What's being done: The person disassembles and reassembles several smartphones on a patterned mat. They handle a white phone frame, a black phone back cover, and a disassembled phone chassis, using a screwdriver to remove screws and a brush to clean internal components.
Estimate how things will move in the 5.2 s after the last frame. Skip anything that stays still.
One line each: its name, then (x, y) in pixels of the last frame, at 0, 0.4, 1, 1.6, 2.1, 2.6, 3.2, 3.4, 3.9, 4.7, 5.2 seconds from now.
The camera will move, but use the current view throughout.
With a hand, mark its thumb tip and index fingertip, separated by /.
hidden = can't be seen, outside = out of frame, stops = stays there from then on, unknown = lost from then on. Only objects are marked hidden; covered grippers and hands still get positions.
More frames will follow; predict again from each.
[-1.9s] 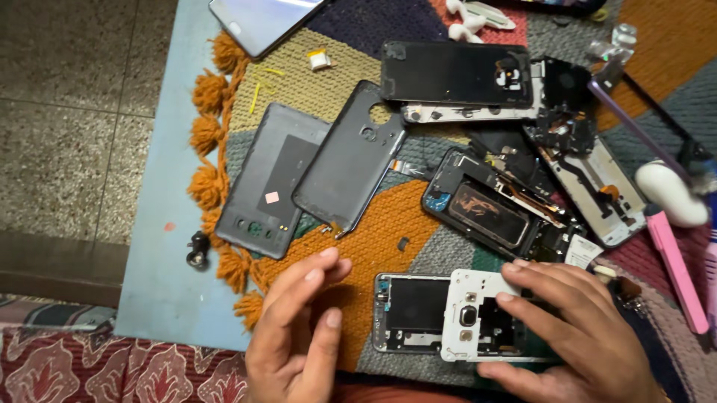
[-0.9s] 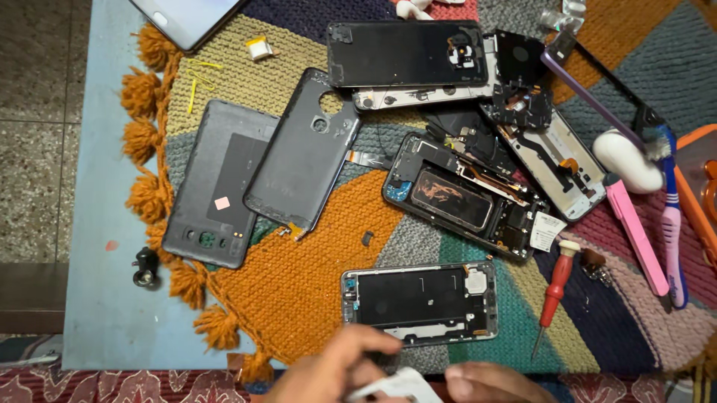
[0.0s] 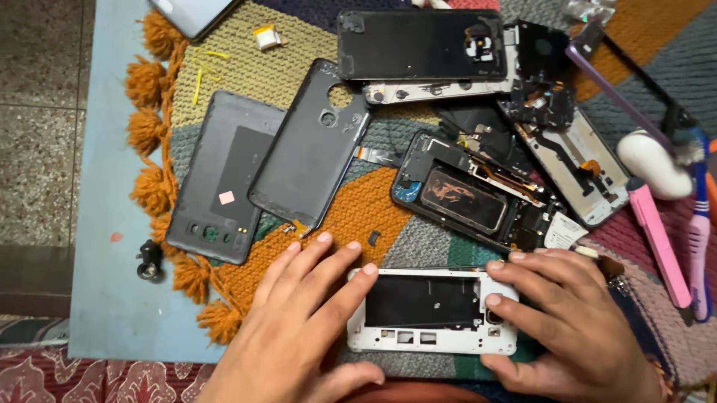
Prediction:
left hand: (379, 375)/(369, 267) (368, 363)/(352, 277) (372, 362)/(355, 303) (380, 360)/(358, 304) (382, 360)/(358, 303) (398, 359)/(380, 292) (401, 340)/(386, 284) (402, 337)/(384, 275) (403, 338)/(379, 268) (402, 336)/(377, 275) (408, 358)/(382, 280)
right hand: (484, 355)/(496, 296) (488, 347)/(489, 293) (493, 350)/(493, 296) (490, 346)/(490, 296) (489, 351)/(485, 298) (484, 354)/(479, 296) (475, 345)/(479, 296) (448, 353)/(471, 294) (446, 347)/(466, 288) (487, 356)/(495, 325) (482, 341)/(511, 309)

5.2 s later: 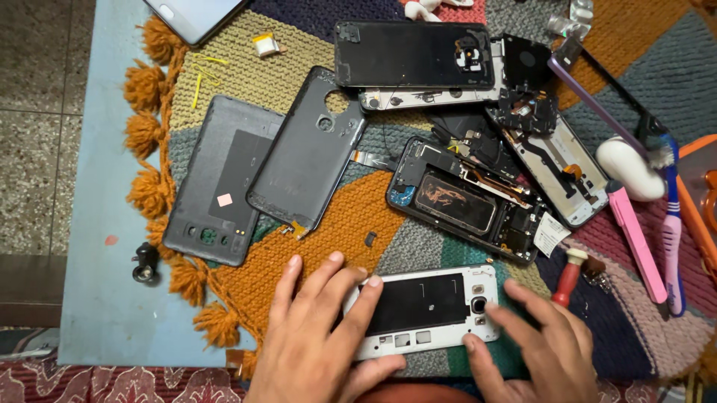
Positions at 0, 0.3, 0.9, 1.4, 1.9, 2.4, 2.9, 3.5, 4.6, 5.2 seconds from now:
white phone frame: (421, 312) (440, 346) (482, 391) (477, 393) (467, 398) (455, 379) (453, 377) (449, 378) (454, 384) (478, 398)
dark phone chassis with silver rim: (420, 309) (437, 343) (476, 391) (473, 393) (465, 398) (453, 379) (448, 382) (446, 381) (450, 386) (476, 397)
left hand: (399, 361)/(373, 284) (402, 376)/(380, 332) (479, 391)/(475, 367) (474, 392)/(465, 372) (456, 395)/(459, 388) (464, 368)/(452, 332) (456, 381)/(457, 319) (448, 380)/(449, 318) (455, 378)/(455, 338) (472, 398)/(467, 368)
right hand: (470, 342)/(497, 310) (533, 341)/(544, 303) (514, 397)/(505, 360) (523, 395)/(504, 368) (538, 396)/(498, 377) (491, 363)/(489, 336) (475, 379)/(484, 344) (468, 382)/(481, 348) (487, 398)/(482, 375) outside/(503, 361)

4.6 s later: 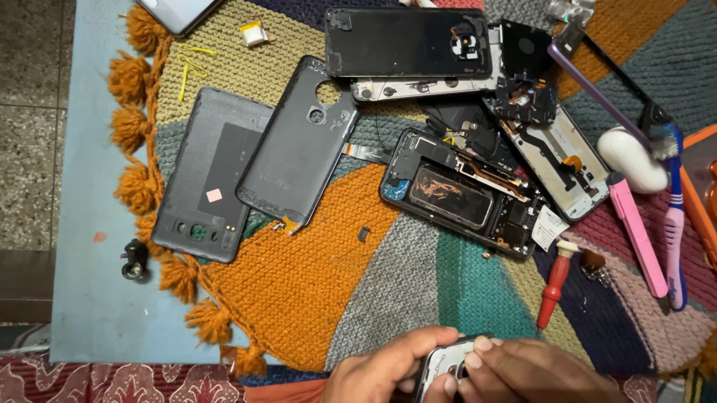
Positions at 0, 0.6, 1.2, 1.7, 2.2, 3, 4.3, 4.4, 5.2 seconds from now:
white phone frame: (448, 376) (472, 390) (471, 390) (469, 388) (469, 387) (441, 335) (405, 292) stops
dark phone chassis with silver rim: (444, 378) (469, 390) (468, 390) (467, 388) (466, 387) (437, 333) (401, 288) stops
left hand: (449, 370)/(449, 331) (465, 390)/(461, 361) (468, 395)/(466, 366) (445, 395)/(458, 349) (426, 397)/(451, 349) (394, 358)/(395, 310) (347, 362)/(358, 328) (346, 360)/(357, 328) (362, 353)/(376, 330)
right hand: (482, 389)/(477, 367) (507, 398)/(497, 353) (526, 397)/(511, 367) (516, 394)/(501, 361) (518, 395)/(502, 366) (482, 350)/(493, 280) (415, 368)/(404, 343) (405, 364)/(394, 341) (410, 359)/(393, 330)

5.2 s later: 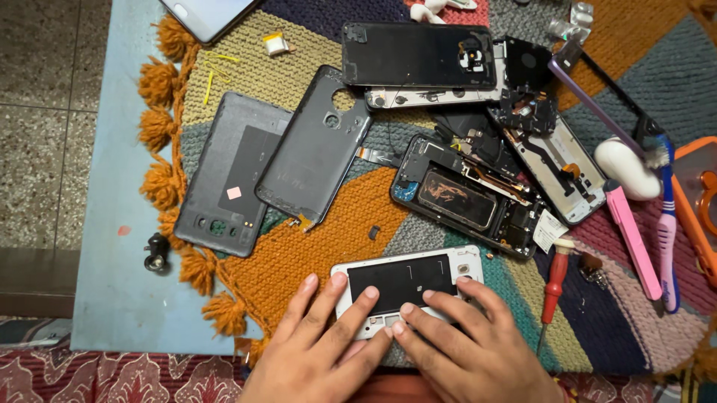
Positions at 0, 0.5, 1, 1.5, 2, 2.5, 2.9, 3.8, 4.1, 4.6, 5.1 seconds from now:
left hand: (368, 350)/(382, 328) (369, 347)/(385, 325) (361, 340)/(354, 292) (361, 343)/(355, 289) (364, 343)/(358, 290) (361, 343)/(356, 293) (353, 351)/(376, 308) (355, 348)/(354, 327) (360, 346)/(351, 325) (360, 336)/(341, 305) (357, 339)/(354, 296)
right hand: (415, 357)/(399, 328) (425, 356)/(405, 325) (424, 352)/(404, 325) (427, 332)/(409, 303) (414, 329)/(419, 271) (459, 317)/(468, 273) (454, 328)/(461, 275) (456, 327)/(466, 274) (457, 328)/(466, 277) (457, 324)/(465, 273) (453, 322)/(464, 278)

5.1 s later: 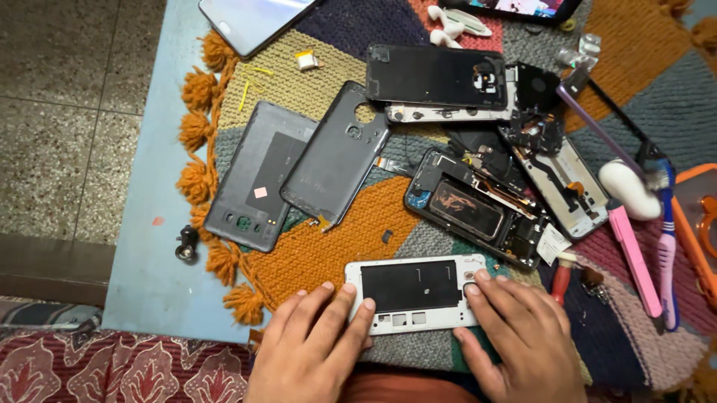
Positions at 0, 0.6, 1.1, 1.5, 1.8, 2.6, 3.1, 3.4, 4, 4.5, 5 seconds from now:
dark phone chassis with silver rim: (414, 291) (439, 290) (439, 290) (439, 290) (439, 290) hidden hidden hidden hidden hidden hidden
black back cover with pink sticker: (260, 176) (262, 176) (184, 202) (268, 294) (335, 312) (467, 296) (406, 298) (407, 296) (412, 295) stops
left hand: (366, 342)/(365, 300) (279, 245)/(232, 198) (199, 257)/(119, 187) (167, 349)/(149, 254) (256, 350)/(241, 272) outside/(440, 285) (370, 352)/(392, 289) (376, 346)/(396, 284) (378, 339)/(399, 283) (376, 337)/(400, 286) (389, 347)/(392, 300)
right hand: (460, 333)/(472, 290) (474, 343)/(479, 307) (524, 344)/(535, 316) (437, 358)/(455, 336) (411, 353)/(423, 311) (434, 345)/(425, 310) (501, 323)/(511, 289) (469, 340)/(474, 307) (468, 338)/(470, 305) (467, 343)/(471, 309) (467, 335)/(473, 306)

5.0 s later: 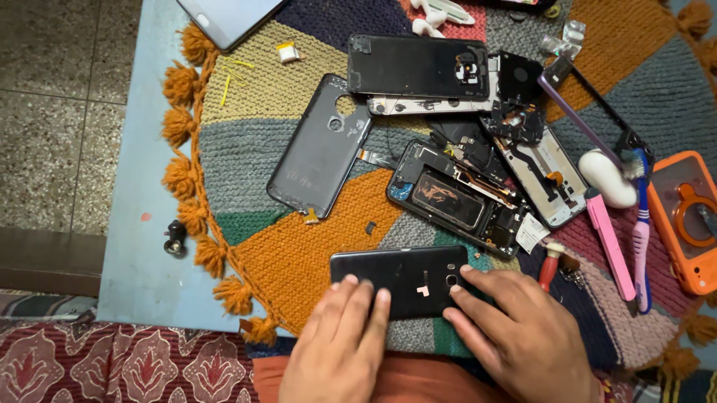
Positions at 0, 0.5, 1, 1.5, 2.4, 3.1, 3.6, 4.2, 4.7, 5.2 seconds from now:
black back cover with pink sticker: (400, 283) (401, 280) (399, 281) (400, 283) (403, 283) (406, 282) (405, 282) (396, 292) (399, 302) (416, 292)
left hand: (377, 333)/(380, 288) (367, 348)/(376, 301) (347, 333)/(365, 304) (339, 327)/(360, 302) (377, 322)/(369, 285) (376, 321)/(335, 268) (371, 318)/(338, 266) (355, 276)/(345, 249) (355, 303)/(361, 260) (355, 316)/(373, 300)
right hand: (452, 321)/(457, 293) (438, 339)/(415, 311) (429, 342)/(409, 313) (431, 344)/(417, 311) (428, 313)/(434, 269) (427, 311)/(434, 267) (425, 312)/(432, 265) (417, 318)/(414, 268) (448, 295)/(443, 268) (465, 286)/(460, 265)

